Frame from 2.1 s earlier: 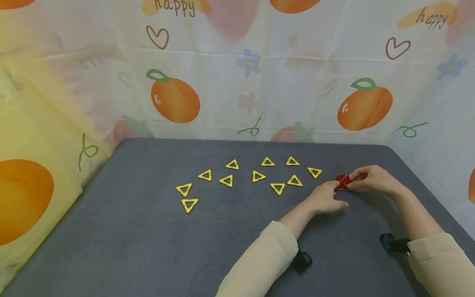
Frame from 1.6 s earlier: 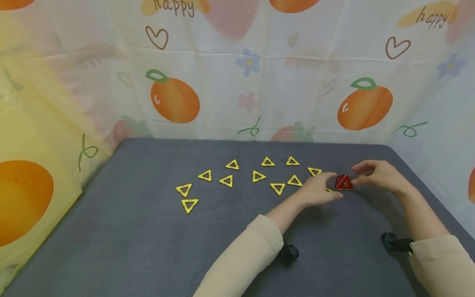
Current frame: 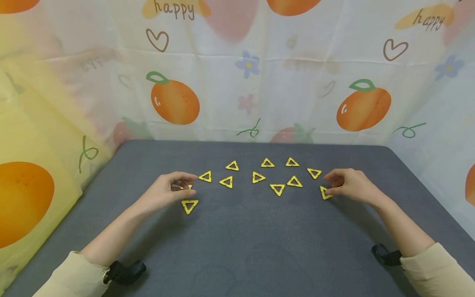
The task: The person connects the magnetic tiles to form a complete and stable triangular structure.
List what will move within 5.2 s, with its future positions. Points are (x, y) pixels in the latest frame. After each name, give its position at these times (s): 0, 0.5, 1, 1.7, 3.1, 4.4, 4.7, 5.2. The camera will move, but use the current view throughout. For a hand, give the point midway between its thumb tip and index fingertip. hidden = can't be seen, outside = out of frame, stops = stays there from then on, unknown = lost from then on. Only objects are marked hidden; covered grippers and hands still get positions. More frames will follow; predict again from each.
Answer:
yellow and red triangular magnetic tile: (326, 193) (326, 193) (326, 193) (326, 193) (289, 193) (244, 220) stops
left hand: (193, 185) (185, 203) (188, 204) stops
right hand: (319, 187) (317, 188) (317, 190) (315, 193) (282, 189) (239, 217) stops

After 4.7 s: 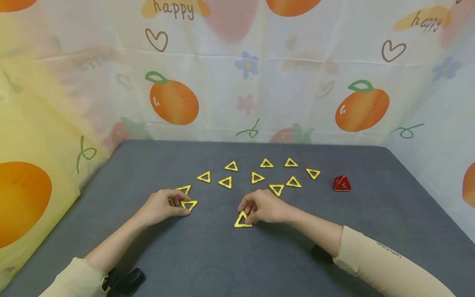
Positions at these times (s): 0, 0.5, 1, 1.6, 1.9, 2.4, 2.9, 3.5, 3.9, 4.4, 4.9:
yellow and red triangular magnetic tile: (189, 205) (188, 206) (188, 206) (191, 204) (201, 199) (227, 208) (235, 215) (237, 216) stops
right hand: (238, 217) (239, 218) (240, 219) (240, 220) (240, 219) (240, 220) (240, 220) (241, 219) (242, 220) (245, 208) (278, 172)

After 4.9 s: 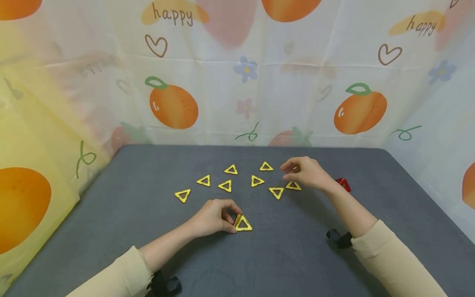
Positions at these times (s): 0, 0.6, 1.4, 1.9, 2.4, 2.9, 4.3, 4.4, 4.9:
yellow and red triangular magnetic tile: (277, 192) (277, 192) (276, 191) (276, 190) (273, 190) (265, 195) (250, 216) stops
right hand: (277, 174) (272, 185) (270, 193) (269, 193) (267, 191) (258, 195) (244, 217) stops

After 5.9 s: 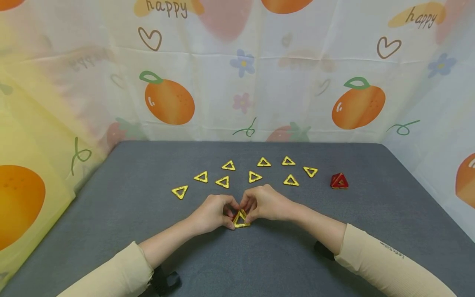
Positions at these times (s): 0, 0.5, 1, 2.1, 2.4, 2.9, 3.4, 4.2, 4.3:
right hand: (238, 216) (237, 216) (238, 217) (274, 174) (280, 175) (283, 179) stops

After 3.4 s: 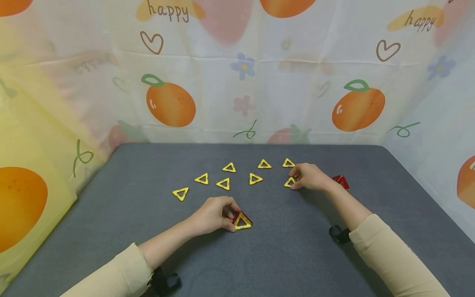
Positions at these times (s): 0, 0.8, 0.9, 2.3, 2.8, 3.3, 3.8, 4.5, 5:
yellow and red triangular magnetic tile: (291, 182) (291, 184) (291, 183) (260, 196) (250, 206) (243, 218) stops
right hand: (285, 181) (285, 180) (284, 179) (255, 197) (246, 202) (241, 214) (239, 217) (242, 218) (241, 222)

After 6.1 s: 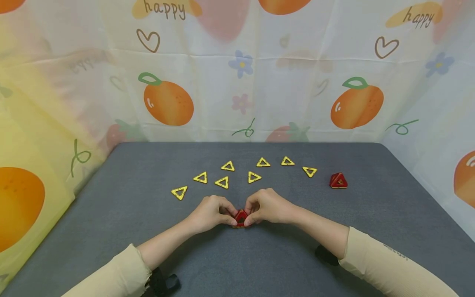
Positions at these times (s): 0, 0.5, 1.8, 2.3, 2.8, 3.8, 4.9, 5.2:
yellow and red triangular magnetic tile: (240, 224) (240, 224) (308, 195) (346, 199) (355, 202) stops
yellow and red triangular magnetic tile: (237, 217) (237, 217) (304, 189) (341, 193) (350, 197) stops
yellow and red triangular magnetic tile: (243, 215) (243, 215) (311, 187) (349, 191) (357, 195) (357, 197) (357, 197) hidden
yellow and red triangular magnetic tile: (240, 219) (240, 219) (310, 191) (348, 195) (357, 199) stops
left hand: (234, 220) (234, 221) (299, 190) (339, 198) (351, 205) (332, 193) (190, 160) (180, 182)
right hand: (241, 221) (241, 222) (306, 194) (345, 196) (352, 199) (354, 186) (306, 157) (300, 159)

